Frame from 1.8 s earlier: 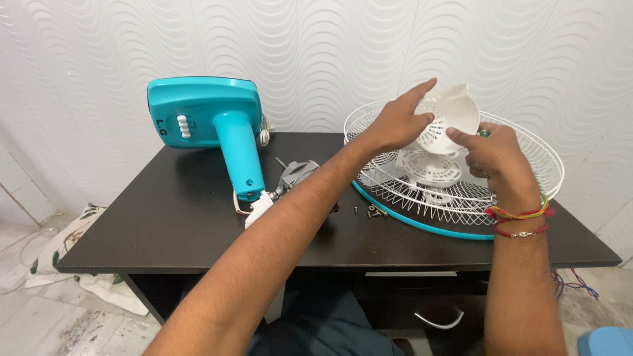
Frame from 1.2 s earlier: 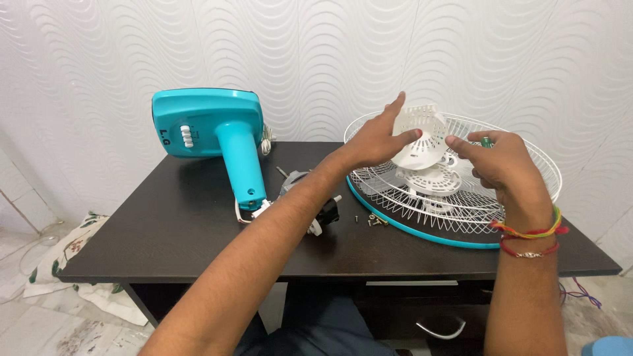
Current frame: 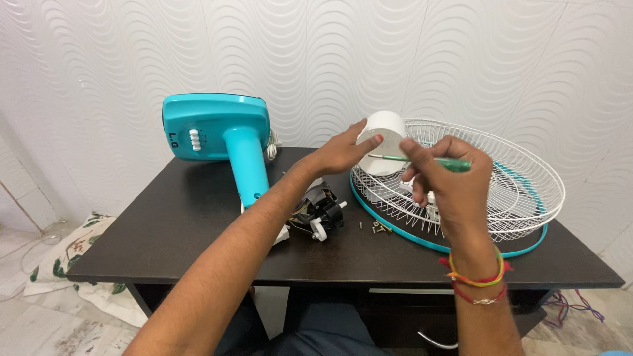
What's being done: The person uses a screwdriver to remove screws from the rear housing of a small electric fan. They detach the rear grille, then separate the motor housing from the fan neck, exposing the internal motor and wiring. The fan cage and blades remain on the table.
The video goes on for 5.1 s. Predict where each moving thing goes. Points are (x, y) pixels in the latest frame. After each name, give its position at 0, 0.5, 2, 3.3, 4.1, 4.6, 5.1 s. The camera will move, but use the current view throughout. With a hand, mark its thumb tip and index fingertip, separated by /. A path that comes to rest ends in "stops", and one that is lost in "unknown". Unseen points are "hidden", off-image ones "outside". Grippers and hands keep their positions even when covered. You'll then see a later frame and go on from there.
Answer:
green screwdriver: (435, 162) (393, 194) (355, 221) hidden (362, 171) stops
teal fan base with neck: (224, 134) (224, 134) (182, 156) (140, 183) (142, 195) (133, 196) (133, 196)
fan motor with white bracket: (315, 210) (315, 210) (305, 205) (310, 183) stops
left hand: (379, 139)/(361, 121) (351, 136)/(348, 136) (163, 152)/(125, 143) (137, 222)/(110, 231) (107, 221)/(85, 207) (136, 249)/(88, 224) (323, 174)/(288, 144)
right hand: (412, 141)/(419, 165) (379, 176)/(361, 172) (318, 220)/(333, 193) (317, 200)/(335, 171) (348, 156)/(345, 146) (344, 157)/(347, 145) (346, 156)/(355, 154)

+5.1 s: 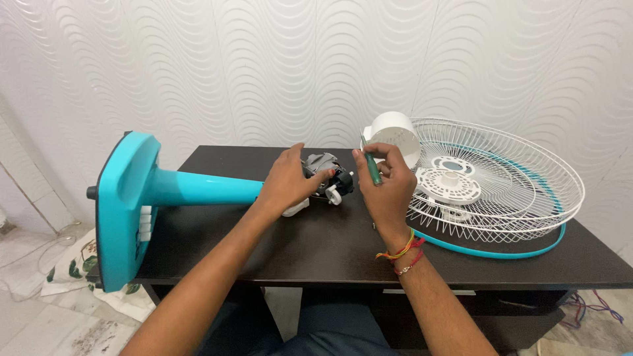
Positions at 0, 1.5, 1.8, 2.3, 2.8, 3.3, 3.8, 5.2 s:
green screwdriver: (371, 165) (355, 214) (355, 214) (353, 217) (356, 220) (359, 207) (375, 201) (355, 208)
fan motor with white bracket: (324, 178) (325, 203) (326, 204) (327, 203) (329, 204) (331, 199) (324, 199) (324, 199)
left hand: (333, 172)/(298, 142) (336, 175)/(343, 172) (337, 174)/(344, 172) (337, 178)/(344, 171) (339, 194)/(350, 186) (346, 189)/(341, 149) (301, 152)/(299, 146) (233, 228)/(235, 214)
right hand: (358, 154)/(367, 151) (346, 209)/(356, 206) (345, 209)/(356, 207) (346, 217)/(343, 203) (351, 217)/(339, 204) (356, 211)/(349, 201) (360, 198)/(377, 199) (363, 202)/(358, 201)

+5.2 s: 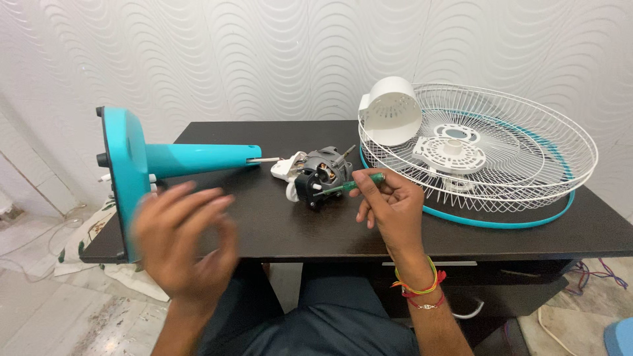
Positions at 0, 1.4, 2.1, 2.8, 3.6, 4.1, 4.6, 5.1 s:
green screwdriver: (352, 184) (356, 181) (360, 177) (328, 180) (307, 195) stops
teal fan base with neck: (141, 168) (193, 131) stops
fan motor with white bracket: (318, 176) (318, 176) (315, 173) (302, 178) (303, 172) stops
left hand: (222, 209)/(221, 194) (191, 168)/(146, 136) (318, 193)/(287, 168) (283, 186)/(276, 165) (289, 180)/(286, 157) stops
right hand: (360, 177)/(355, 176) (371, 171)/(360, 174) (374, 168)/(364, 170) (325, 189)/(329, 172) (301, 200)/(307, 187) (301, 202)/(306, 188) stops

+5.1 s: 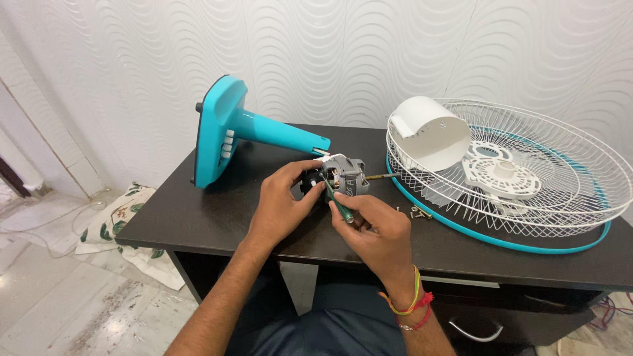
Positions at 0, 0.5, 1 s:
left hand: (323, 185)/(320, 162) (327, 191)/(332, 178) (326, 192)/(333, 178)
right hand: (332, 210)/(338, 194) (326, 214)/(334, 193) (332, 215)/(342, 209)

